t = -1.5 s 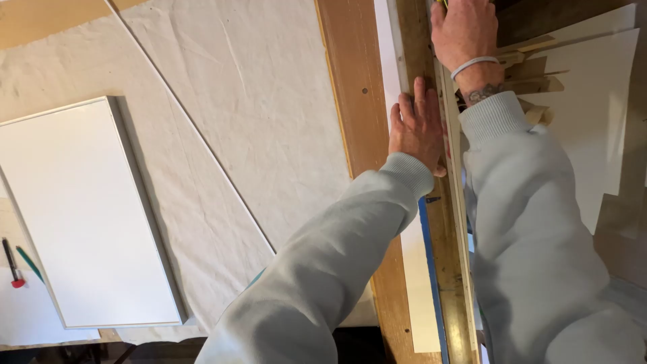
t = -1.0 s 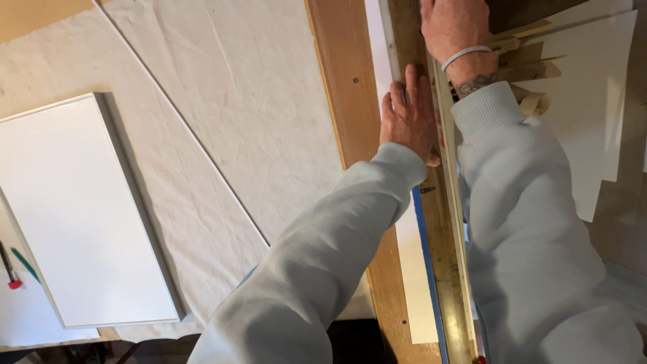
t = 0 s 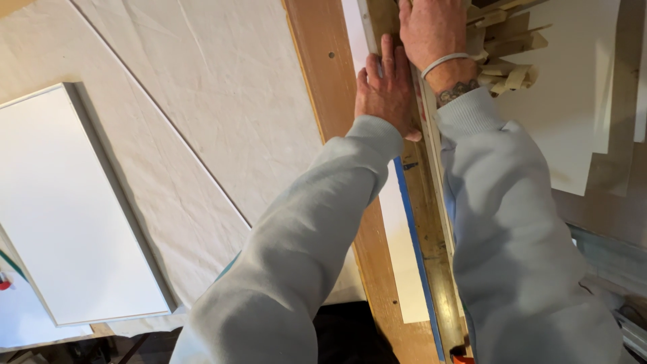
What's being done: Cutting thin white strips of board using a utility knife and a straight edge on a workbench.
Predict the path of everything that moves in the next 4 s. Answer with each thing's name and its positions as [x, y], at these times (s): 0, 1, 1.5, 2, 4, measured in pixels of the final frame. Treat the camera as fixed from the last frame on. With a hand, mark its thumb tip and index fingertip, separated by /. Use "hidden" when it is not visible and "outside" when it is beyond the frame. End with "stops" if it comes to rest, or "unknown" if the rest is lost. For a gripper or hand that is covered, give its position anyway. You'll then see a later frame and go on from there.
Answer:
yellow and black utility knife: hidden [426, 74] [446, 131] [466, 201] [518, 336]
left hand: [409, 138]/[396, 47] [413, 122]/[395, 49] [417, 125]/[396, 37] [417, 120]/[401, 42] [419, 110]/[392, 54]

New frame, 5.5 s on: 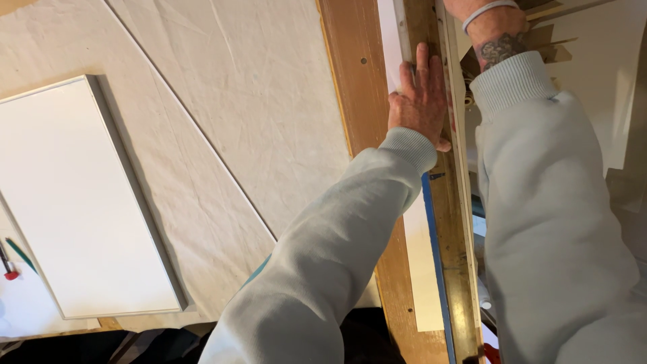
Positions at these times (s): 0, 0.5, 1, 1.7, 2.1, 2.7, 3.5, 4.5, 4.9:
yellow and black utility knife: hidden hidden hidden [473, 155] [495, 223] [519, 320] [551, 293] [528, 318] [385, 265]
thin white board strip: hidden hidden hidden hidden hidden hidden [465, 199] [424, 150] [268, 142]
left hand: [439, 150]/[431, 58] [439, 149]/[430, 56] [444, 147]/[434, 51] [440, 144]/[437, 55] [441, 144]/[449, 71] [444, 138]/[447, 87] [446, 133]/[447, 75] [438, 120]/[436, 104] [283, 146]/[286, 125]

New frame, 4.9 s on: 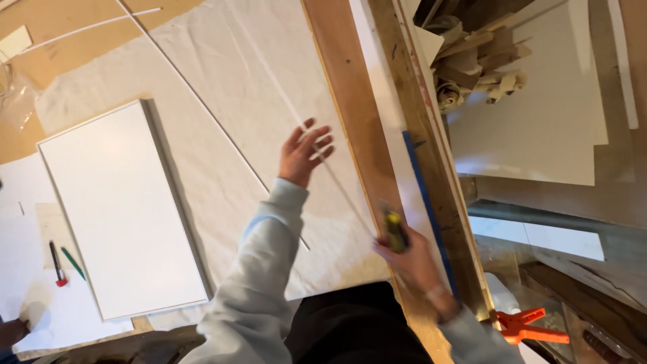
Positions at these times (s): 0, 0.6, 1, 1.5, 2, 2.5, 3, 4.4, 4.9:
yellow and black utility knife: [394, 229] [306, 199] [303, 185] [332, 173] stops
thin white board strip: [303, 126] [233, 46] stops
orange spring clamp: [520, 328] [520, 328] [520, 328] [520, 328] [474, 268] [485, 275] [447, 304] [257, 40] [257, 40]
left hand: [313, 132]/[313, 120] [255, 157]/[242, 146] [297, 138]/[289, 123] [443, 234]/[490, 198] [455, 237]/[489, 206] [455, 235]/[490, 205] [454, 236]/[492, 204] [377, 59]/[367, 15] [373, 59]/[364, 17]
right hand: [376, 248]/[382, 236] [299, 205]/[307, 182] [305, 206]/[315, 179] [572, 307]/[562, 300] [563, 271]/[528, 259] [561, 273]/[548, 268] [423, 305]/[469, 274] outside unknown

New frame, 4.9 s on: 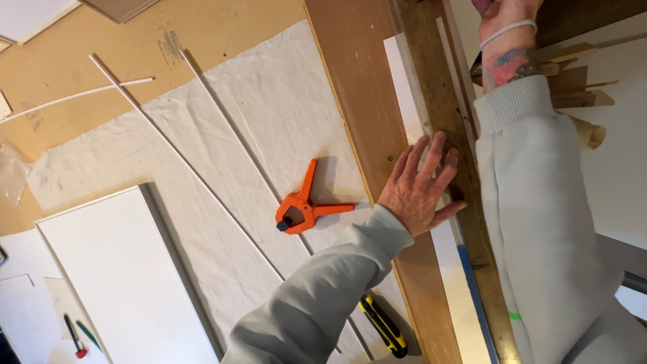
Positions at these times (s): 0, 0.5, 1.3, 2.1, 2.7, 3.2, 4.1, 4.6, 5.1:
orange spring clamp: [597, 167] [364, 38] [320, 55] stops
long brass straight edge with blue tape: [482, 263] [490, 261] [503, 258] [493, 241] [495, 241] [494, 240] [486, 238] [485, 234] [478, 227]
left hand: [462, 204]/[452, 153] [443, 216]/[452, 170] [468, 207]/[548, 192] [469, 201]/[550, 196] [464, 201]/[549, 195] [454, 199]/[543, 195] [469, 214]/[555, 209] [466, 210]/[549, 206] [443, 186]/[516, 177]

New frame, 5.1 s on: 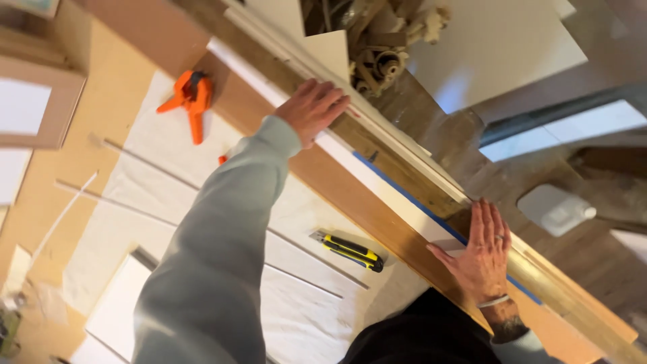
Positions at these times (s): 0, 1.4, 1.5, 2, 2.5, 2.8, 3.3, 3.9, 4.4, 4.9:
thin white board strip: [194, 188] [194, 188] [194, 188] [237, 229] [209, 240] [287, 166] [322, 102] [334, 101] [329, 87] [381, 110]
long brass straight edge with blue tape: [376, 155] [370, 160] [358, 159] stops
left hand: [314, 134]/[346, 97] [312, 170]/[309, 138] [298, 215]/[294, 213] [277, 251]/[283, 259] [274, 265]/[285, 259] [296, 180]/[303, 164] [322, 101]/[309, 86] [298, 77]/[300, 52] [389, 196]/[412, 164] [421, 210]/[450, 178]
right hand: [429, 244]/[477, 201] [411, 252]/[451, 212] [402, 258]/[421, 220] [333, 293]/[330, 280] [337, 293]/[332, 284] [438, 270]/[433, 258] [450, 218]/[449, 202] [449, 206]/[447, 193] [452, 209]/[450, 194] [516, 251]/[519, 239]

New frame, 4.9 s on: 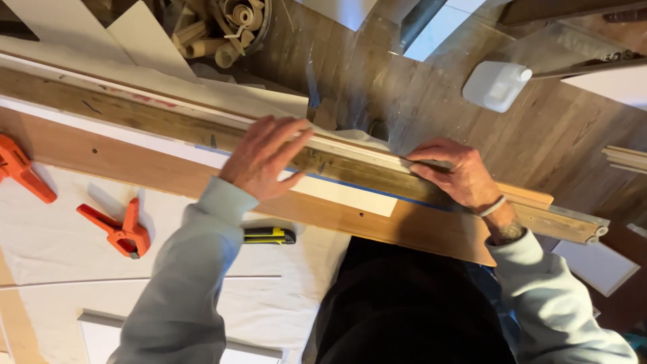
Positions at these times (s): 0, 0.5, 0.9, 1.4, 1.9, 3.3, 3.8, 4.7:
thin white board strip: [192, 103] [219, 104] [224, 100] [220, 100] stops
orange spring clamp: [123, 233] [123, 233] [123, 233] [123, 233] [123, 233] [123, 233] [123, 233] [444, 284]
long brass straight edge with blue tape: [214, 136] [214, 136] [208, 125] [207, 124] [207, 125] [219, 119] stops
left hand: [302, 175]/[307, 132] [342, 175]/[354, 143] [340, 171]/[353, 139] [339, 170]/[354, 132] [337, 170]/[352, 132] [346, 146]/[348, 132] [347, 150]/[352, 142] [345, 170]/[358, 135]
right hand: [415, 169]/[411, 156] [422, 161]/[420, 152] [415, 182]/[418, 151] [413, 175]/[418, 151] [414, 174]/[419, 148] [293, 264]/[275, 250] [119, 221]/[100, 214] [469, 251]/[463, 264]

